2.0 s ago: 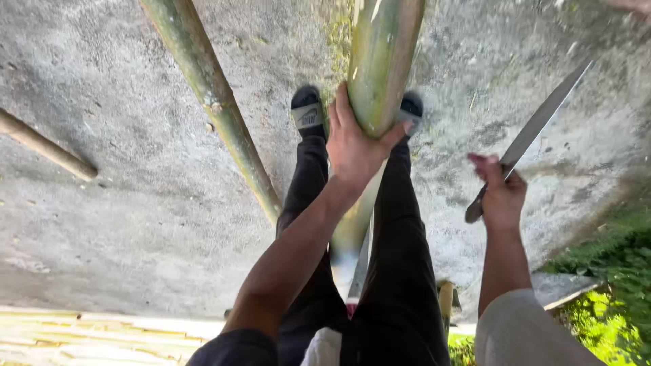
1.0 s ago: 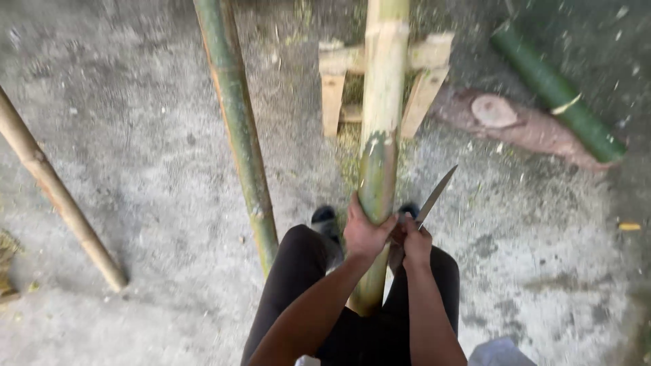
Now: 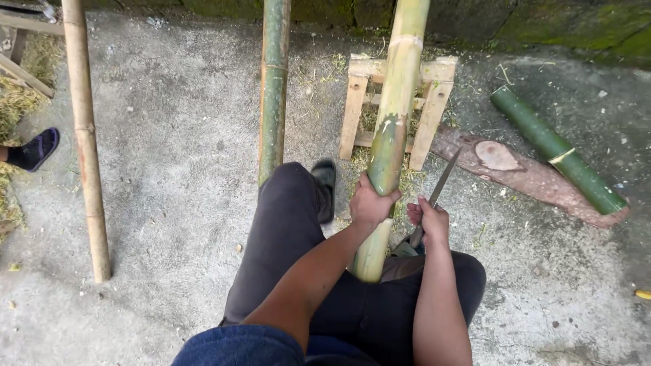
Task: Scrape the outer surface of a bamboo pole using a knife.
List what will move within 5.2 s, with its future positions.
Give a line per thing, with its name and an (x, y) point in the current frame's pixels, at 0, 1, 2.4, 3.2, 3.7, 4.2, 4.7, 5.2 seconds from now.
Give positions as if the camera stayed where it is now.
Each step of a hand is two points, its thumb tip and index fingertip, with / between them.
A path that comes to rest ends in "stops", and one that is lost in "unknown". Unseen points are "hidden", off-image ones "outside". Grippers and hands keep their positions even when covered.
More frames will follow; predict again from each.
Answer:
long steel knife: (434, 197) (395, 169) (401, 145) (403, 145) (404, 139) (402, 136) (404, 128) (446, 158)
partly scraped thick bamboo pole: (392, 127) (376, 106) stops
left hand: (400, 194)/(365, 172) (375, 139)/(367, 123) (384, 113)/(379, 105) (385, 112)/(381, 105) (384, 109)/(379, 108) (383, 95)/(378, 89) (386, 93)/(382, 88) (385, 129)/(372, 102)
right hand: (421, 196)/(418, 203) (385, 180)/(420, 188) (384, 151)/(422, 166) (385, 152)/(424, 167) (386, 146)/(425, 158) (389, 147)/(428, 161) (387, 136)/(423, 149) (450, 150)/(435, 169)

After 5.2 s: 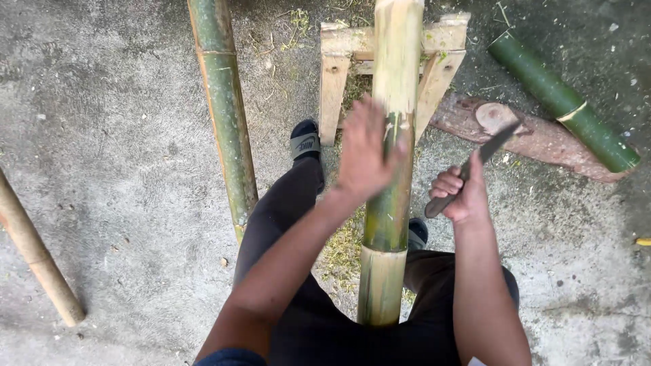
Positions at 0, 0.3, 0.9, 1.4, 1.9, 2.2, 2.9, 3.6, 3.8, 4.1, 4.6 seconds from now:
long steel knife: (475, 164) (506, 150) (439, 179) (437, 167) (434, 161) (435, 156) (436, 130) (431, 158) (437, 117) (435, 178) (432, 164)
left hand: (400, 143)/(378, 105) (425, 231)/(405, 238) (399, 141)/(385, 120) (395, 124)/(385, 113) (395, 118)/(383, 107) (397, 107)/(387, 102) (400, 86)/(386, 84) (398, 113)/(382, 102) (405, 72)/(386, 69) (403, 138)/(383, 118) (401, 121)/(382, 117)
right hand: (479, 152)/(462, 179) (518, 157)/(481, 185) (412, 193)/(456, 194) (412, 179)/(455, 185) (411, 175)/(454, 180) (412, 170)/(457, 181) (410, 145)/(460, 157) (411, 172)/(453, 179) (414, 129)/(459, 140) (412, 190)/(453, 195) (408, 179)/(449, 186)

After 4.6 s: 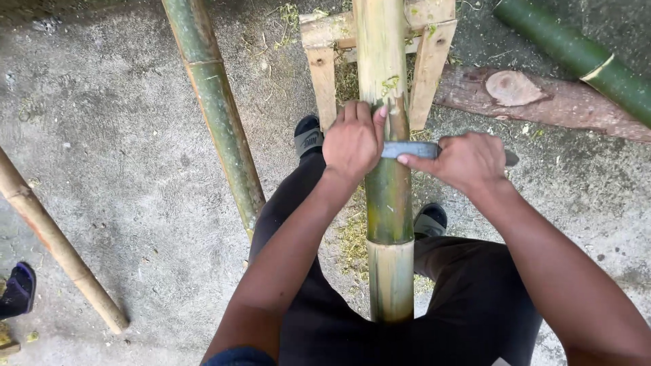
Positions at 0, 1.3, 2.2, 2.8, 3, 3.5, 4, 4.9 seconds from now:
long steel knife: (424, 150) (420, 114) (423, 163) (422, 158) (421, 145) (419, 142) (418, 108) (427, 165)
left hand: (382, 111)/(365, 109) (377, 68)/(359, 65) (382, 121)/(362, 113) (380, 106)/(358, 92) (380, 100)/(360, 88) (378, 89)/(356, 79) (378, 54)/(356, 49) (381, 130)/(361, 112)
right hand: (401, 169)/(449, 171) (399, 135)/(451, 142) (401, 179)/(443, 183) (402, 169)/(446, 178) (399, 166)/(446, 173) (399, 156)/(447, 167) (395, 126)/(445, 143) (403, 190)/(448, 194)

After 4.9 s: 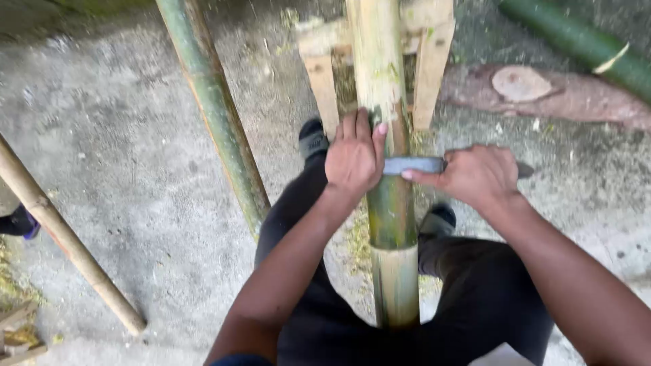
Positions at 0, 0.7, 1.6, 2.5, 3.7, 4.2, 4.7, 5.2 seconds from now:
long steel knife: (431, 166) (428, 165) (414, 120) (414, 167) (413, 165) (413, 140) (412, 132) (419, 147)
left hand: (381, 133)/(363, 116) (381, 127)/(361, 110) (376, 67)/(350, 63) (373, 132)/(348, 120) (367, 127)/(347, 127) (368, 102)/(348, 104) (365, 87)/(348, 89) (378, 106)/(354, 85)
right hand: (408, 192)/(456, 194) (406, 185)/(456, 190) (395, 139)/(443, 152) (394, 188)/(432, 164) (387, 186)/(429, 177) (385, 159)/(430, 152) (380, 153)/(431, 149) (393, 160)/(440, 166)

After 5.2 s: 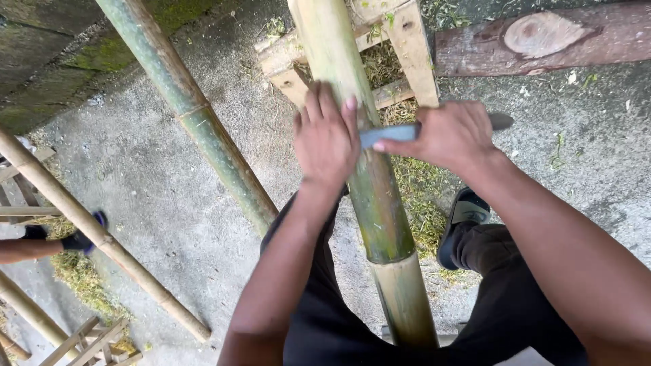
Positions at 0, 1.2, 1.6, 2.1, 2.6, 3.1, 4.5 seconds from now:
long steel knife: (406, 132) (411, 137) (397, 90) (417, 148) (418, 153) (402, 105) (410, 126)
left hand: (349, 100)/(322, 81) (348, 102)/(316, 85) (340, 26)/(298, 0) (354, 114)/(322, 105) (356, 117)/(322, 106) (336, 59)/(304, 60) (352, 82)/(318, 85)
right hand: (380, 151)/(437, 147) (382, 162)/(438, 152) (367, 106)/(423, 111) (391, 169)/(439, 150) (391, 176)/(439, 160) (374, 127)/(426, 113) (388, 147)/(437, 139)

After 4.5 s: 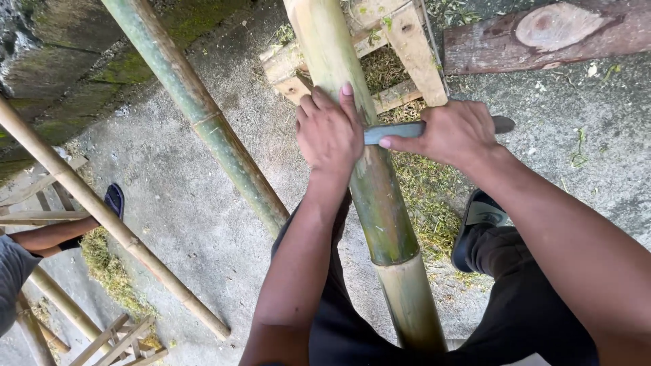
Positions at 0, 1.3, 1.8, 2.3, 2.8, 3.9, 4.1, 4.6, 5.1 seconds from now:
long steel knife: (409, 130) (407, 144) (413, 152) (406, 148) (396, 113) (406, 145) (394, 121) (393, 116) (412, 165)
left hand: (349, 88)/(317, 92) (353, 109)/(328, 118) (361, 112)/(318, 96) (355, 108)/(318, 109) (335, 57)/(286, 47) (350, 101)/(305, 90) (339, 72)/(298, 75) (341, 65)/(293, 59) (377, 121)/(321, 104)
right hand: (387, 151)/(438, 142) (386, 168)/(432, 158) (393, 168)/(436, 158) (386, 171)/(428, 162) (369, 131)/(416, 122) (384, 164)/(429, 159) (372, 141)/(425, 141) (373, 136)/(424, 134) (394, 182)/(431, 175)

